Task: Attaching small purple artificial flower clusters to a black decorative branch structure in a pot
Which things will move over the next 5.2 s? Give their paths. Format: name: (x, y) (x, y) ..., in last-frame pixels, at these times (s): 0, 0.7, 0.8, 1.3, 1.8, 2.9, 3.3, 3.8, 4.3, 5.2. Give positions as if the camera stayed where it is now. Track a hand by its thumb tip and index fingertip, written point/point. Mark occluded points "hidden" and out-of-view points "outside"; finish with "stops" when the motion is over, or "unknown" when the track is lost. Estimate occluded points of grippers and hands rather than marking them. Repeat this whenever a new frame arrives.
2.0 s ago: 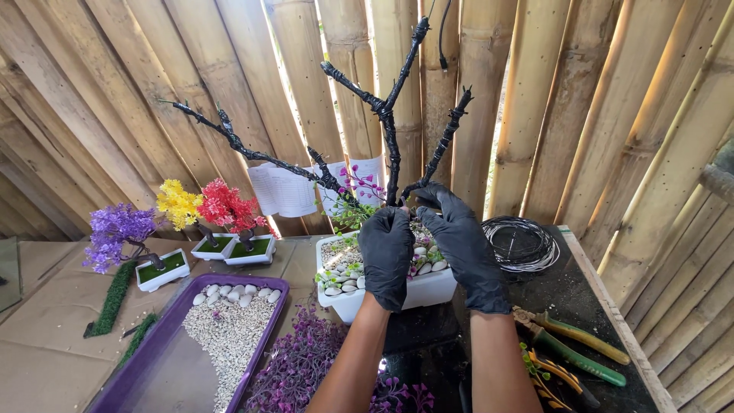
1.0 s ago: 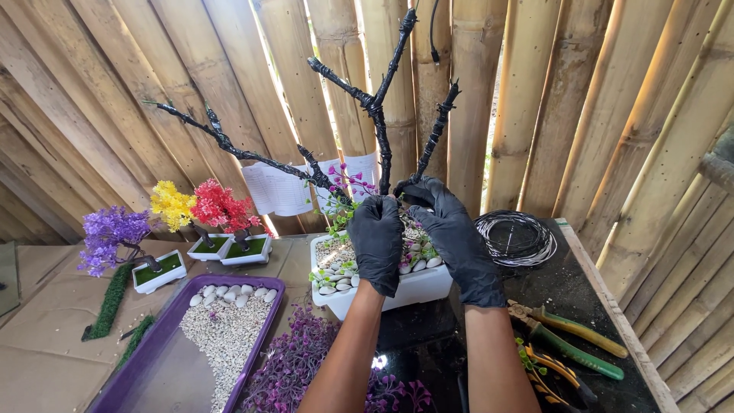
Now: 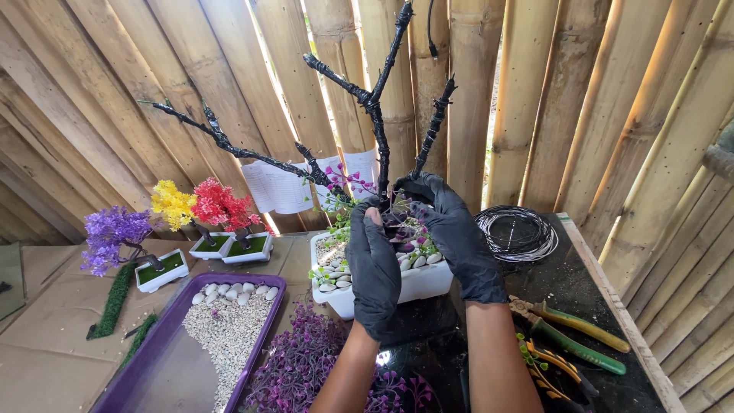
white pot with black branch tree: (383, 225) (383, 225) (383, 225) (383, 225) (383, 225) (383, 225) (383, 225) (387, 234) (389, 249) (391, 249)
purple flower sprig: hidden hidden hidden hidden (327, 395) (485, 211) (464, 178) (456, 177) (486, 200) (397, 166)
left hand: (372, 209)/(366, 201) (337, 262)/(341, 229) (321, 275)/(333, 245) (341, 406)/(324, 353) (320, 411)/(312, 367) outside/(277, 371) (334, 356)/(299, 306) (335, 348)/(299, 296) (312, 298)/(300, 260) (300, 313)/(296, 273)
right hand: (402, 199)/(403, 177) (415, 205)/(408, 179) (417, 202)/(409, 179) (402, 227)/(405, 186) outside/(327, 404) (495, 267)/(489, 246) (466, 191)/(448, 193) (466, 190)/(442, 199) (492, 237)/(468, 231) (412, 223)/(414, 211)

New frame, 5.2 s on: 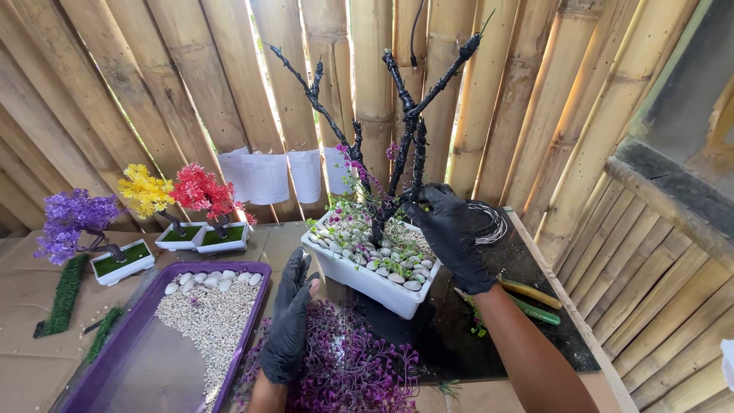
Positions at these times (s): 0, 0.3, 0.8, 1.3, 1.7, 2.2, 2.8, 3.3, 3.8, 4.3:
purple flower sprig: (395, 155) (399, 150) (395, 148) (394, 149) (392, 151) (456, 139) (447, 145) stops
left hand: (316, 280)/(301, 249) (289, 278)/(296, 264) (340, 207)/(344, 182) (361, 180)/(370, 163) (391, 198)/(399, 172) (405, 204)/(410, 184) (409, 209)/(414, 196) (406, 205)/(411, 203) stops
right hand: (407, 204)/(407, 195) (406, 199)/(415, 199) (403, 204)/(406, 195) (401, 206)/(403, 197) (429, 203)/(427, 186) (429, 186)/(433, 174) (418, 187)/(423, 178) stops

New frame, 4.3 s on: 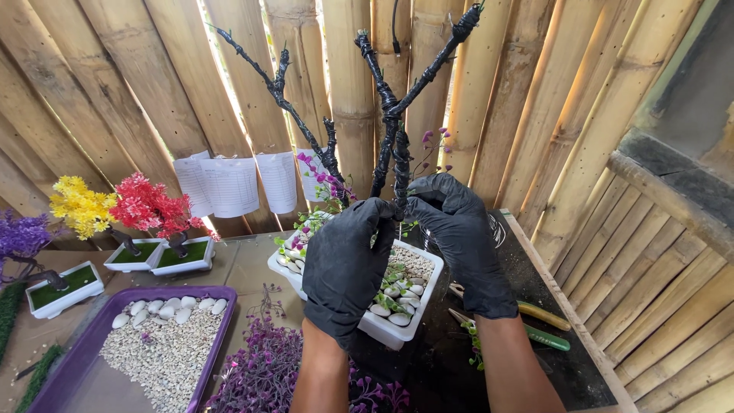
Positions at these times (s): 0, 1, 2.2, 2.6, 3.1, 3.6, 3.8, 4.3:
purple flower sprig: (434, 149) (425, 157) (439, 168) stops
purple flower sprig: hidden hidden hidden hidden (322, 394) (303, 359) (312, 345) (339, 376)
left hand: (390, 223)/(391, 224) (391, 223)/(391, 226) (326, 183)/(333, 190) (292, 316)/(301, 306) outside/(333, 401) (322, 348)/(327, 345) (330, 333)/(335, 326) (308, 345)/(324, 335)
right hand: (402, 202)/(408, 189) (410, 205)/(411, 198) (470, 179)/(455, 177) (499, 174)/(481, 178) (500, 175)/(484, 184) (489, 236)/(481, 232) (419, 293)/(407, 278) (340, 339)/(357, 324)

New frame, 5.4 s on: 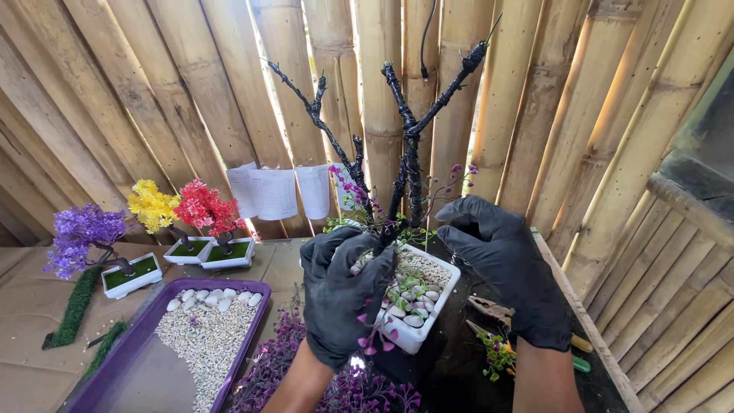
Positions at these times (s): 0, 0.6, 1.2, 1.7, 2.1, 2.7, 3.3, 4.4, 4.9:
purple flower sprig: (376, 327) (398, 291) (393, 291) (395, 290) (398, 288) (408, 287) (414, 289) (417, 293) (404, 300)
left hand: (384, 262)/(394, 248) (413, 238)/(401, 221) (406, 239)/(398, 218) (403, 238)/(405, 232) (418, 232)/(405, 214) (408, 237)/(415, 227) (414, 237)/(418, 228) (418, 239)/(418, 231) (373, 316)/(364, 279)
right hand: (442, 231)/(439, 221) (421, 229)/(417, 215) (425, 228)/(419, 217) (426, 230)/(421, 220) (424, 225)/(419, 218) (422, 227)/(418, 220) (420, 222)/(419, 214) (424, 218)/(421, 212) (456, 216)/(445, 200)

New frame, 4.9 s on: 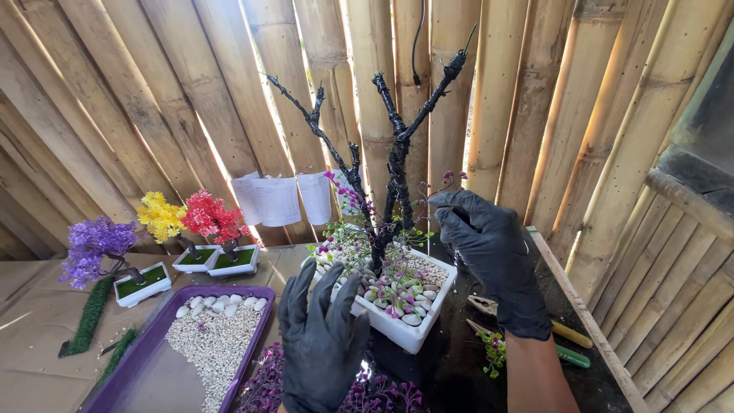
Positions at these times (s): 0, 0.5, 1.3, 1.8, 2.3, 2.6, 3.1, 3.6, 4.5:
purple flower sprig: hidden hidden hidden hidden hidden hidden hidden (302, 331) (288, 317)
left hand: (365, 312)/(355, 277) outside/(392, 406) (307, 412)/(316, 399) (290, 407)/(287, 385) (319, 407)/(317, 394) outside/(318, 397) (321, 401)/(302, 375) (325, 402)/(307, 378) (234, 404)/(229, 394)
right hand: (442, 214)/(431, 200) (465, 203)/(454, 199) (334, 359)/(314, 352) (354, 353)/(339, 352) (303, 338)/(299, 332) (300, 334)/(300, 323) (324, 356)/(320, 320) (307, 326)/(304, 316) (305, 318)/(300, 304)

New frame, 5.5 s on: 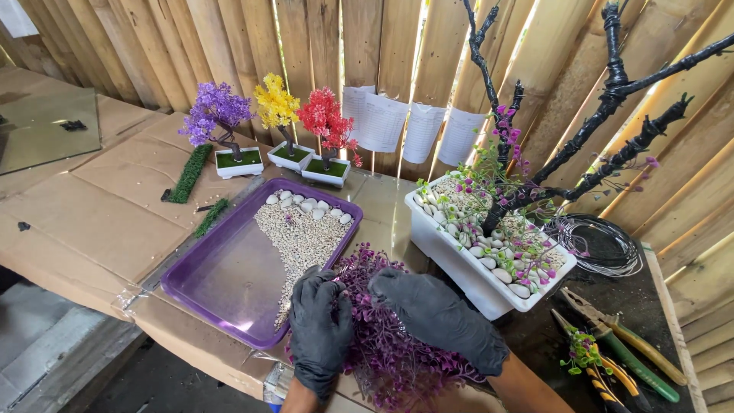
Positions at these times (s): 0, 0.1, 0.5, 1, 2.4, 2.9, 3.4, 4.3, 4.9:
purple flower sprig: (365, 281) (363, 287) (372, 285) (385, 255) (431, 244) (434, 254) (425, 260) outside (732, 252)
purple flower sprig: (342, 278) (337, 278) (279, 249) (343, 280) (340, 246) (348, 255) (333, 212) (522, 217) (515, 184)
left hand: (342, 295)/(340, 289) (336, 291)/(337, 285) (280, 273)/(286, 279) (337, 300)/(343, 299) (371, 297)/(373, 281) (384, 306)/(384, 284) (375, 272)/(365, 252) (533, 300)/(540, 286) (531, 267)/(541, 257)
right hand: (397, 301)/(377, 283) (400, 301)/(372, 290) (398, 298)/(378, 283) (404, 261)/(396, 253) (441, 260)/(448, 243) (443, 264)/(448, 250) (425, 284)/(459, 251) outside/(691, 248) (700, 227)/(666, 214)

